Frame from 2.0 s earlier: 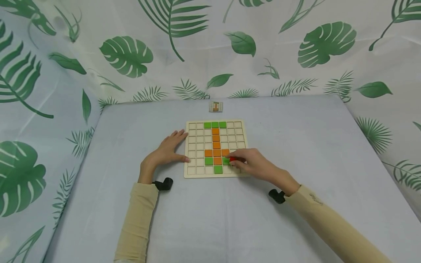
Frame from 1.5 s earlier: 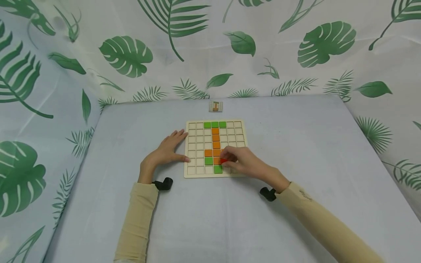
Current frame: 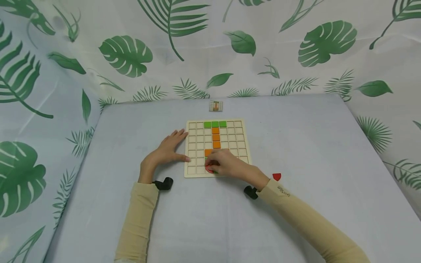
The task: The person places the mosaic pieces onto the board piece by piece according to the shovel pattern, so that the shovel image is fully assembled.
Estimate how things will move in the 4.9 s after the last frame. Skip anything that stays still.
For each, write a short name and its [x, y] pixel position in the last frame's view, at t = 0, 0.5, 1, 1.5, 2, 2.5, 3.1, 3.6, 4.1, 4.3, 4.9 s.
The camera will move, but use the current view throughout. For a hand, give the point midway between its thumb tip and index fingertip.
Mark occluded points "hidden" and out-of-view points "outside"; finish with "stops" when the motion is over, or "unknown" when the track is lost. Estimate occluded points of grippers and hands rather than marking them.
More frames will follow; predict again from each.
right hand: [214, 168] [216, 169] [216, 169] [220, 168] [235, 168] [248, 170] [260, 172] [270, 172] [275, 175] [277, 178] [279, 179]

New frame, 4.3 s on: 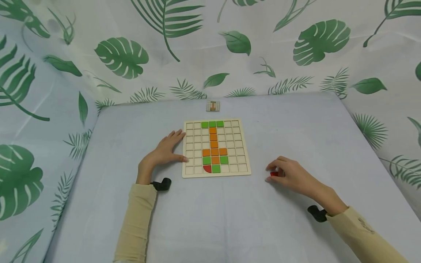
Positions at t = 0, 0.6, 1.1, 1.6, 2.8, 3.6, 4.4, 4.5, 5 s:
red quarter-circle mosaic tile: [274, 175] [272, 175] [270, 175] [263, 171] [247, 165] [232, 165] [227, 166] stops
right hand: [274, 176] [276, 177] [274, 178] [267, 174] [250, 169] [236, 168] [232, 167] stops

